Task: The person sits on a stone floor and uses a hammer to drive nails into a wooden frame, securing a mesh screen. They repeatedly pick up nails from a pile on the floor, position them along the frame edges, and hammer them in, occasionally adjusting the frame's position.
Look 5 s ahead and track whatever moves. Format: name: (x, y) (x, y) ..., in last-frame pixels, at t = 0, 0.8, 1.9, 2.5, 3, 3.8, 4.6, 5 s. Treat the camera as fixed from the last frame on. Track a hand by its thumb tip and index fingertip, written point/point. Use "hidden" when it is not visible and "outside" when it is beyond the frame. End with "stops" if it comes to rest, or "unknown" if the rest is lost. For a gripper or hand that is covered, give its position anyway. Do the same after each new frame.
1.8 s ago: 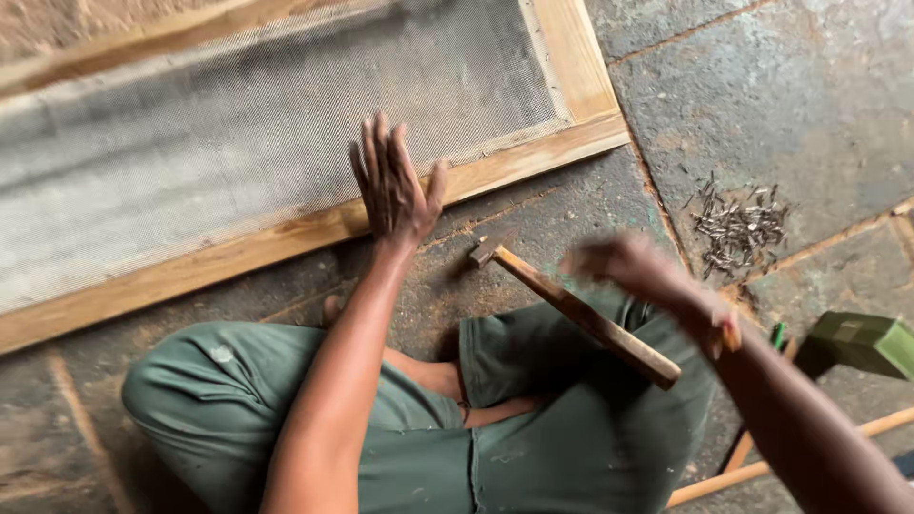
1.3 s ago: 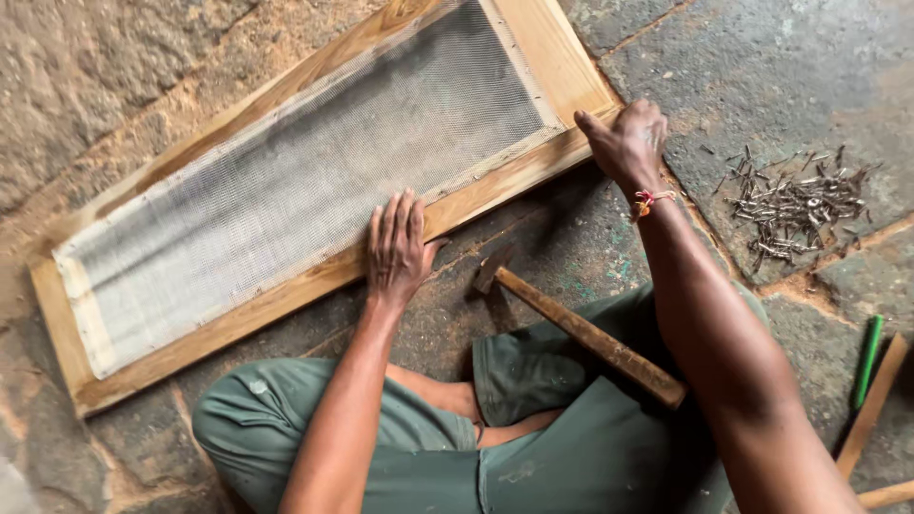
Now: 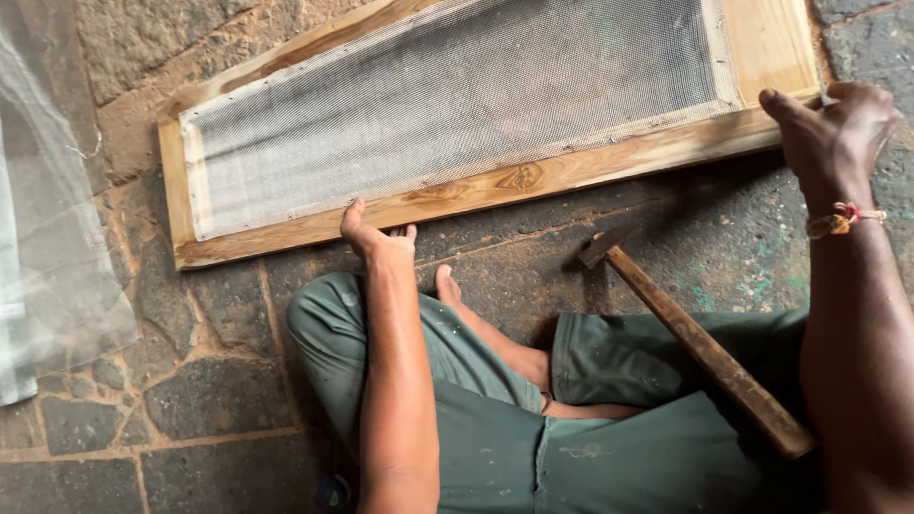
wooden frame with mesh screen: (457, 111) outside hidden outside outside outside (393, 102) (404, 135)
small metal nail: hidden hidden hidden hidden hidden hidden (656, 275) (675, 292)
left hand: (357, 198)/(366, 201) outside unknown
right hand: (766, 99)/(830, 87) (844, 40)/(806, 65) (698, 190)/(686, 137) (677, 205)/(647, 181) (664, 178)/(666, 158) outside (674, 285)/(670, 269) (689, 309)/(693, 290)

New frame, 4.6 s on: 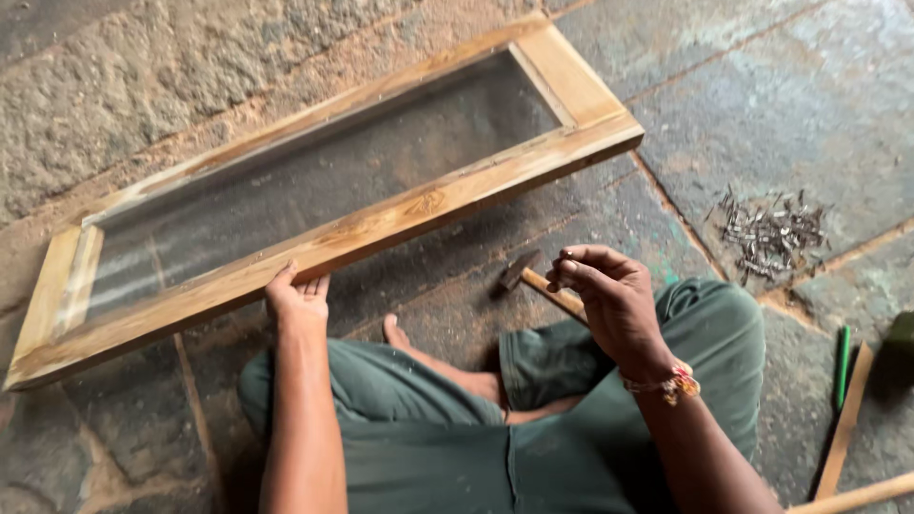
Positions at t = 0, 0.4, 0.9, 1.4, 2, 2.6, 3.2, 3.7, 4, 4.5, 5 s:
wooden frame with mesh screen: (321, 193) (336, 218) (356, 193) (363, 191) (365, 193) (378, 190) (374, 200) (374, 200) (374, 200) (375, 209) (366, 216)
small metal nail: (560, 258) (576, 266) (814, 295) (796, 284) hidden hidden hidden hidden hidden hidden hidden
small metal nail: hidden hidden hidden hidden hidden hidden hidden (560, 309) (496, 262) (429, 213) (426, 231)
left hand: (291, 256)/(293, 250) (313, 288)/(322, 283) (321, 297)/(306, 291) (298, 302)/(285, 296) (307, 298)/(288, 295) (329, 299)/(307, 290) (416, 272)/(412, 262) (534, 319)/(554, 295) (445, 245)/(451, 246) (429, 212)/(427, 214) (424, 227)/(424, 234)
right hand: (574, 262)/(567, 252) (588, 275)/(586, 262) (818, 294)/(821, 284) (814, 286)/(812, 283) (775, 273)/(786, 285) (774, 277)/(781, 286) (762, 265)/(769, 260) (566, 322)/(560, 318) (573, 245)/(595, 207) (612, 176)/(610, 178) (586, 219)/(588, 208)

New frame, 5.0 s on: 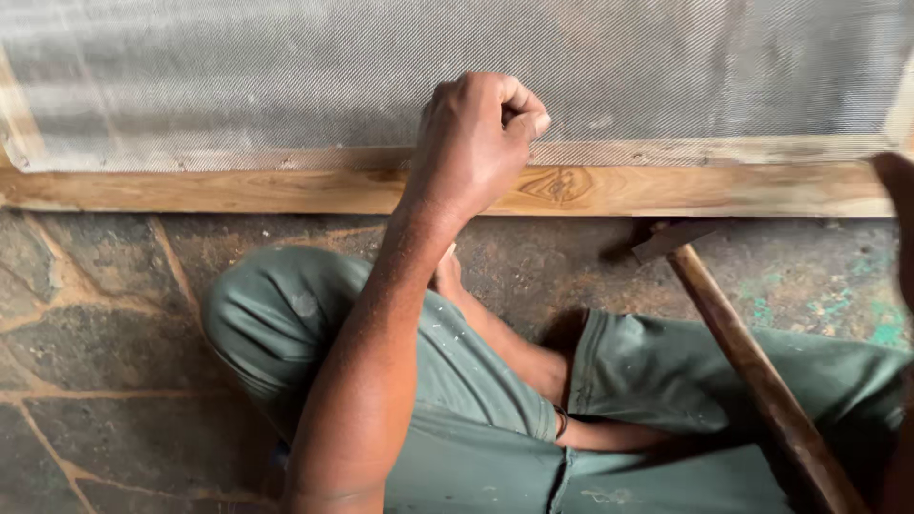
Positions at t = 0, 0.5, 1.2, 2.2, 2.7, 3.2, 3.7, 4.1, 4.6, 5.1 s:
hammer with wooden handle: (754, 368) (754, 368) (754, 368) (754, 368) (741, 352) (702, 314) (689, 248) (707, 195) (714, 221) (697, 232)
wooden frame with mesh screen: (443, 50) (394, 82) stops
small metal nail: (546, 123) (546, 136) (560, 140) (555, 144) (552, 142) (558, 140) stops
left hand: (546, 113)/(539, 127) (540, 130)/(525, 153) (553, 128)/(544, 141) (548, 145)/(541, 148) (554, 142)/(542, 149) (551, 141)/(548, 144) (555, 139)/(544, 141) (552, 140)/(547, 148) (553, 140)/(548, 140) (551, 143)/(550, 148)
right hand: (831, 190)/(850, 169) (599, 174)/(577, 159) (582, 167)/(576, 157) (602, 217)/(590, 181) (694, 336)/(723, 307) (666, 286)/(688, 248) (654, 225)/(663, 182) (675, 173)/(654, 155) (681, 200)/(674, 159) (669, 201)/(655, 164)

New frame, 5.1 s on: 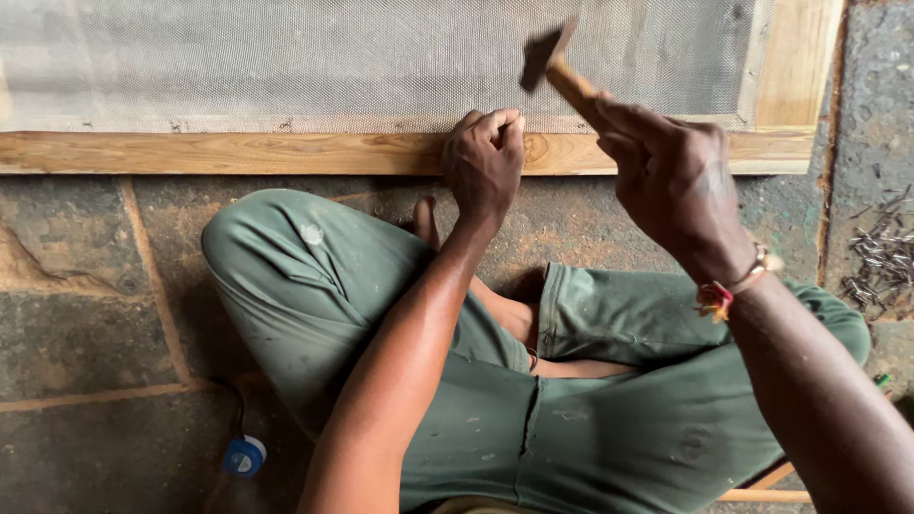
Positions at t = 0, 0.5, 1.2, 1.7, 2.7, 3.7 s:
hammer with wooden handle: (631, 146) (650, 155) (629, 123) (630, 145) (618, 137) (593, 184)
left hand: (515, 120)/(513, 127) (465, 70)/(448, 53) (462, 51)/(421, 22) stops
right hand: (610, 133)/(598, 105) (607, 158)/(603, 119) (615, 122)/(593, 89) (603, 140)/(579, 111) (607, 112)/(591, 93) (602, 179)/(587, 149)

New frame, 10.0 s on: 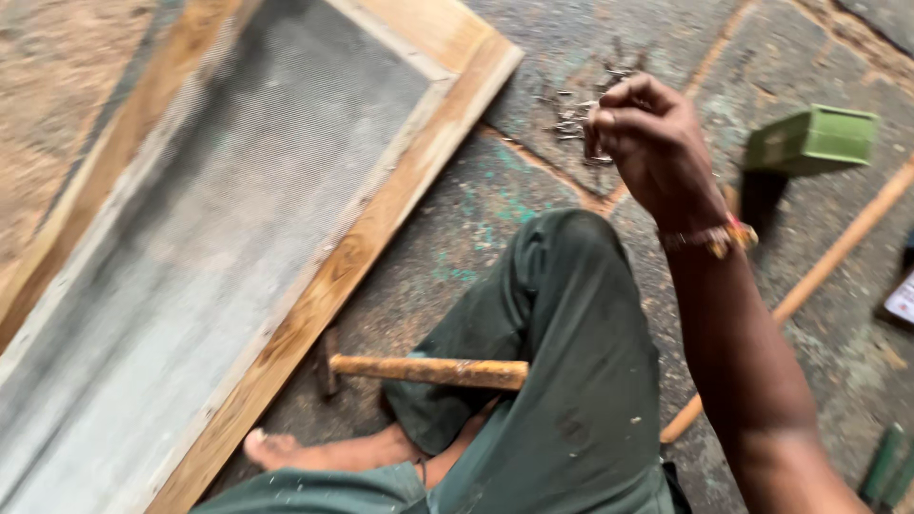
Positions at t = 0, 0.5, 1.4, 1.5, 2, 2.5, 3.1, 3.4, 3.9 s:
small metal nail: (593, 126) (392, 420) (271, 280) (284, 278) (285, 274) (283, 275) (292, 278) hidden hidden
left hand: (257, 465)/(231, 467) (378, 452)/(359, 435) (265, 279)/(271, 288) (281, 280)/(285, 288) (281, 276)/(284, 287) (279, 278)/(282, 285) (282, 283)/(288, 290) (285, 285)/(284, 283) (289, 287)/(283, 279)
right hand: (608, 113)/(609, 101) (412, 406)/(402, 401) (311, 278)/(293, 269) (320, 273)/(301, 267) (299, 284)/(287, 288) (307, 283)/(290, 287) (321, 281)/(301, 282) stops

